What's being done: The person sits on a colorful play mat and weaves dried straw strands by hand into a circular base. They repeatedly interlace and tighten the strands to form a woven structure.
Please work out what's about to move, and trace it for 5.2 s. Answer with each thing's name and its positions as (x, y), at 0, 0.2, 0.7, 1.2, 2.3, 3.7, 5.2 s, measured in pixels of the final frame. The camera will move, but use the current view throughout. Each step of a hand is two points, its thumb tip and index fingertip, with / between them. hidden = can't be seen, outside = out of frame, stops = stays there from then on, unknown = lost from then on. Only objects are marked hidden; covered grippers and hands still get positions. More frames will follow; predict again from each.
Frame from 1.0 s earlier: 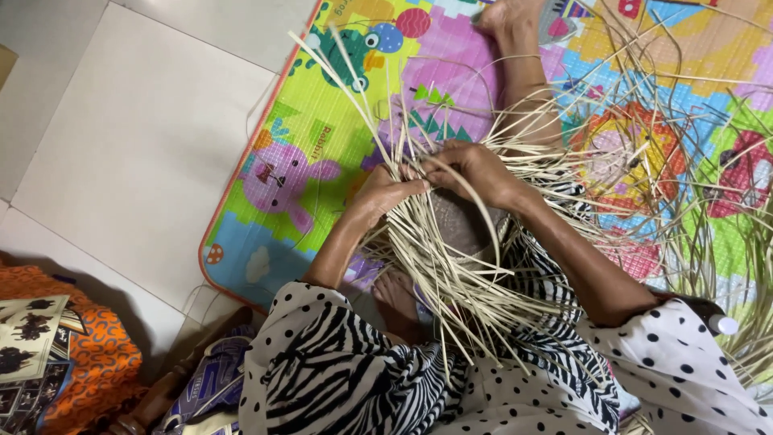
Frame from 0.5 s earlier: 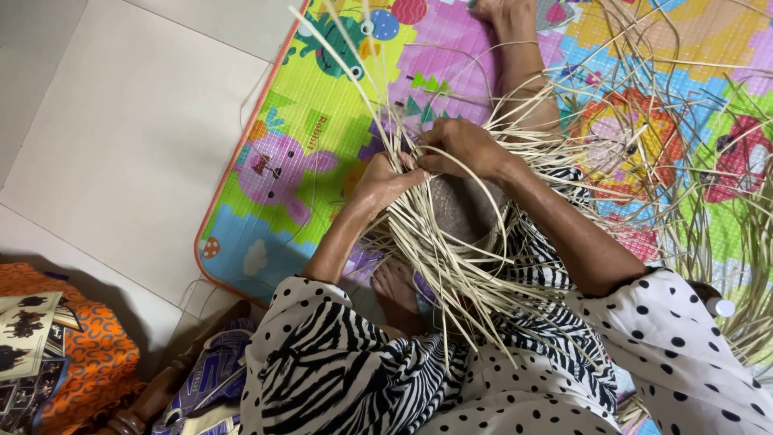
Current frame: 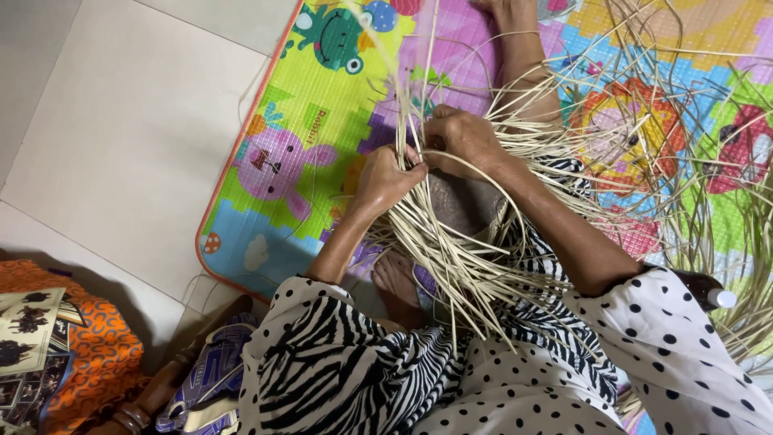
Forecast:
left hand: (426, 172)/(413, 173) (424, 170)/(415, 170) (413, 161)/(410, 168) (403, 179)/(392, 183) (394, 182)/(394, 186) (388, 187)/(393, 181) (389, 188)/(380, 170)
right hand: (423, 156)/(430, 148) (419, 154)/(425, 146) (407, 210)/(410, 200) (434, 221)/(424, 208) (426, 204)/(422, 198) (398, 194)/(391, 184) (385, 187)/(388, 186)

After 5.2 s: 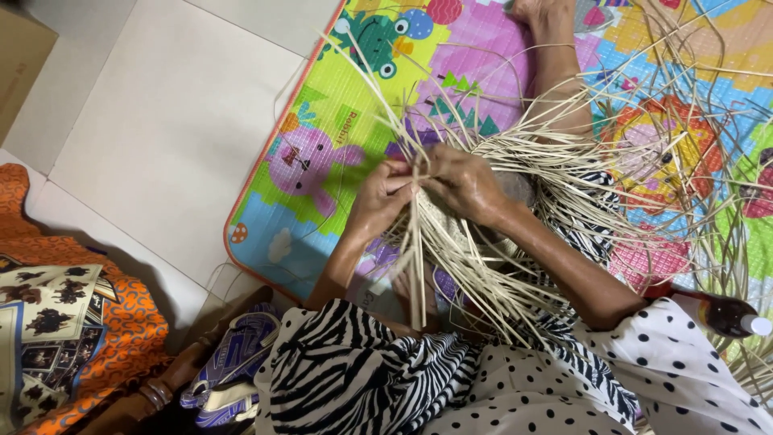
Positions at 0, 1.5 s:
left hand: (419, 185)/(410, 168) (422, 190)/(420, 183)
right hand: (416, 184)/(419, 184) (420, 182)/(433, 175)

